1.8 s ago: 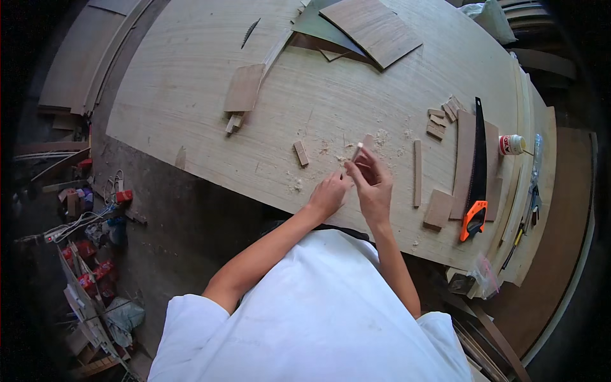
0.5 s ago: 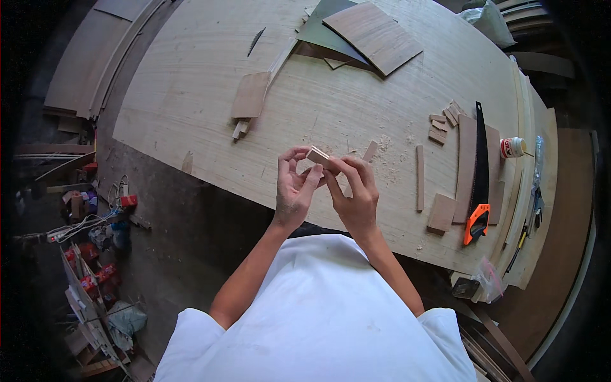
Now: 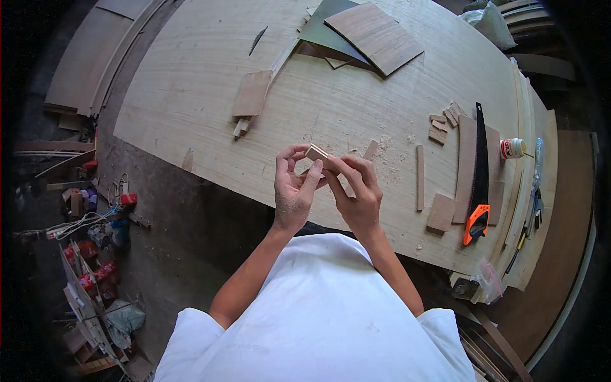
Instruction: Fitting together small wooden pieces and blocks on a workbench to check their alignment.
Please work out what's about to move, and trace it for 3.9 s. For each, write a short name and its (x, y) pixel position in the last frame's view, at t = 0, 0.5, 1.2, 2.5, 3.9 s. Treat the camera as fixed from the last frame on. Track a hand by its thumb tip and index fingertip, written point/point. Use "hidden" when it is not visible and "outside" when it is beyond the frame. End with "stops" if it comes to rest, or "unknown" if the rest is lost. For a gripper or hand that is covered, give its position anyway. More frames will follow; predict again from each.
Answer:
plywood sanding block: (441, 213) (441, 213) (441, 213) (441, 213) (363, 167)
small wooden piece: (321, 154) (324, 154) (323, 153) (335, 173) (353, 161)
small wooden piece: (317, 158) (320, 158) (319, 157) (330, 175) (352, 167)
left hand: (320, 165)/(305, 146) (322, 166)/(309, 148) (313, 156)/(299, 141) (329, 172)/(327, 159) (343, 171)/(349, 156)

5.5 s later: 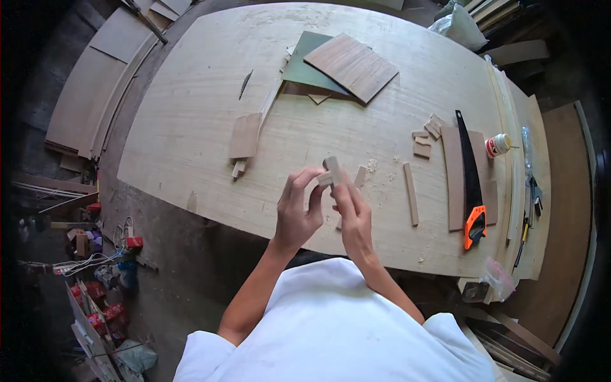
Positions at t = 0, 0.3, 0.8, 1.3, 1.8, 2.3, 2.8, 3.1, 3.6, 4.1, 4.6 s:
plywood sanding block: (334, 178) (366, 192) (373, 195) (354, 198) (352, 191) (344, 183) (350, 180) (350, 175) (329, 170) (330, 173) (352, 200)
small wooden piece: (326, 177) (313, 179) (300, 184) (327, 185) (336, 188) (326, 183) (335, 180) (330, 177) (310, 174) (309, 174) (303, 189)
small wooden piece: (326, 181) (314, 184) (305, 186) hidden hidden hidden hidden hidden hidden hidden (310, 180)
left hand: (317, 187)/(317, 172) (314, 179)/(312, 167) (303, 181)/(301, 171) (323, 186)/(323, 176) (333, 192)/(335, 182) (324, 190)/(324, 179) (332, 185)/(332, 174) (327, 184)/(327, 173) (309, 182)/(307, 171) (307, 183)/(306, 171) (302, 194)/(301, 186)
right hand: (339, 187)/(336, 170) (374, 192)/(361, 191) (377, 195)/(369, 192) (357, 200)/(354, 186) (352, 196)/(350, 177) (343, 195)/(344, 173) (353, 186)/(349, 170) (344, 187)/(348, 165) (324, 185)/(328, 163) (322, 183)/(327, 161) (343, 216)/(347, 196)

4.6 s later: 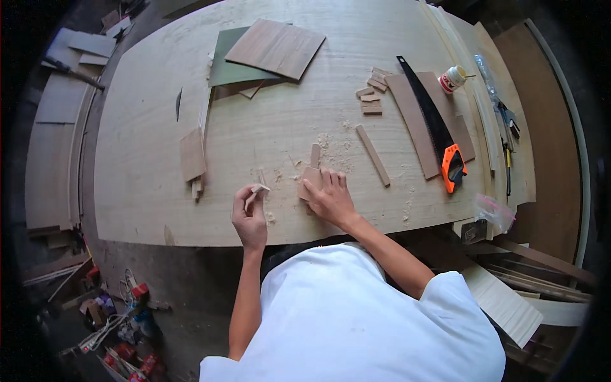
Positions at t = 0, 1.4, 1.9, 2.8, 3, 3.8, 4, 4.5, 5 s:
plywood sanding block: (310, 183) (271, 179) (270, 178) (265, 179) (266, 180) (264, 166) (265, 169) (266, 167) (296, 169)
small wooden piece: (259, 189) (250, 179) (250, 179) (250, 179) (251, 180) (252, 172) stops
left hand: (259, 194)/(255, 187) (252, 186)/(247, 178) (253, 186)/(247, 177) (254, 185)/(250, 176) (253, 183)/(248, 173) (254, 181)/(249, 170) (254, 181)/(248, 171) (252, 179)/(245, 169) (247, 180)/(240, 165)
right hand: (311, 200)/(308, 179) (266, 186)/(265, 163) (266, 186)/(268, 163) (264, 184)/(266, 157) (266, 185)/(265, 160) (266, 174)/(264, 148) (267, 177)/(266, 153) (265, 174)/(266, 150) (298, 173)/(296, 156)

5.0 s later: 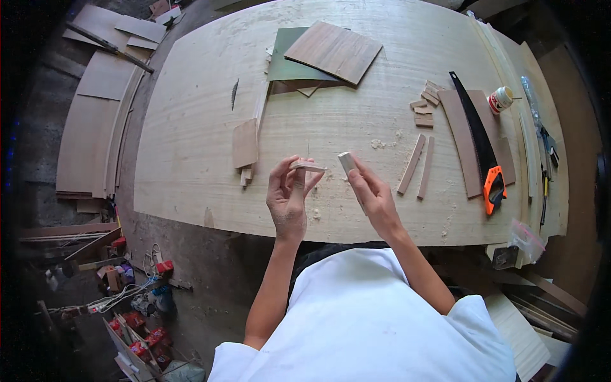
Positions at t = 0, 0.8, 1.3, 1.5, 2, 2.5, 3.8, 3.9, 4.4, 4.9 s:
plywood sanding block: (350, 170) (342, 184) (344, 183) (344, 185) (342, 190) (331, 201) (344, 177) (338, 186) (330, 185) (332, 173)
small wooden piece: (308, 166) (318, 179) (324, 185) (325, 187) (316, 185) (310, 184) (326, 187) (324, 186) (320, 183) (315, 180)
left hand: (303, 173)/(298, 159) (309, 186)/(313, 168) (318, 190)/(323, 176) (320, 193)/(323, 178) (310, 195)/(314, 177) (304, 198)/(309, 178) (326, 202)/(322, 180) (323, 201)/(321, 178) (319, 199)/(319, 181) (306, 189)/(312, 174)
right hand: (353, 174)/(351, 158) (337, 193)/(345, 165) (340, 194)/(347, 166) (341, 196)/(344, 172) (336, 208)/(339, 178) (330, 217)/(333, 183) (338, 192)/(343, 160) (336, 201)/(340, 164) (333, 194)/(335, 160) (329, 186)/(333, 158)

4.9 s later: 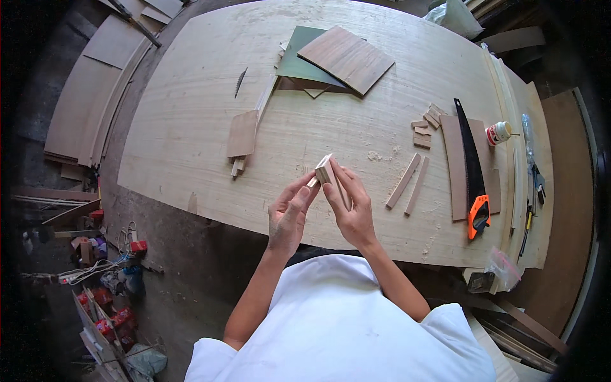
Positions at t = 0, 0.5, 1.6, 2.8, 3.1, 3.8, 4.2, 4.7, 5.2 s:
plywood sanding block: (330, 178) (327, 184) (331, 193) (360, 199) (359, 188) (364, 193) (361, 184) (359, 186) (360, 189)
small wooden piece: (313, 181) hidden (313, 193) (341, 199) (341, 196) (343, 189) (346, 185) (343, 181) (341, 180)
left hand: (303, 190)/(311, 176) (307, 192)/(310, 181) (307, 198)/(301, 178) (343, 222)/(316, 161) (344, 222)/(318, 159) (348, 216)/(324, 155) (347, 206)/(325, 153) (346, 200)/(325, 152) (345, 197)/(323, 149)
right hand: (325, 190)/(333, 162) (325, 193)/(331, 166) (328, 206)/(331, 176) (358, 230)/(362, 191) (359, 220)/(365, 181) (365, 217)/(369, 179) (362, 209)/(365, 175) stops

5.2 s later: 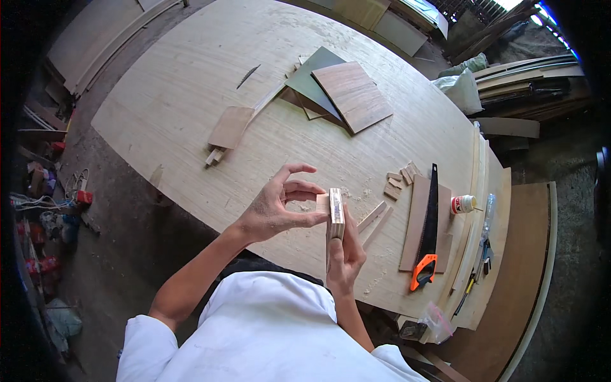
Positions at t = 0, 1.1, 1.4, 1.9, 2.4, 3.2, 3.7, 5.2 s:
plywood sanding block: (335, 218) (329, 199) (323, 206) (334, 206) (321, 204) (333, 221) (334, 216) (321, 210)
small wooden piece: (323, 204) (319, 199) (312, 200) (297, 173) (315, 197) (325, 212) (326, 212) (316, 203)
left hand: (323, 221)/(313, 171) (318, 216)/(310, 172) (314, 212)/(307, 171) (280, 167)/(302, 163) (307, 214)/(316, 192) (318, 237)/(326, 206) (319, 237)/(328, 205) (307, 225)/(315, 198)
right hand: (333, 233)/(342, 205) (326, 215)/(334, 194) (323, 218)/(334, 196) (339, 204)/(352, 186) (316, 216)/(346, 183) (319, 242)/(357, 200) (321, 239)/(359, 196) (310, 231)/(344, 191)

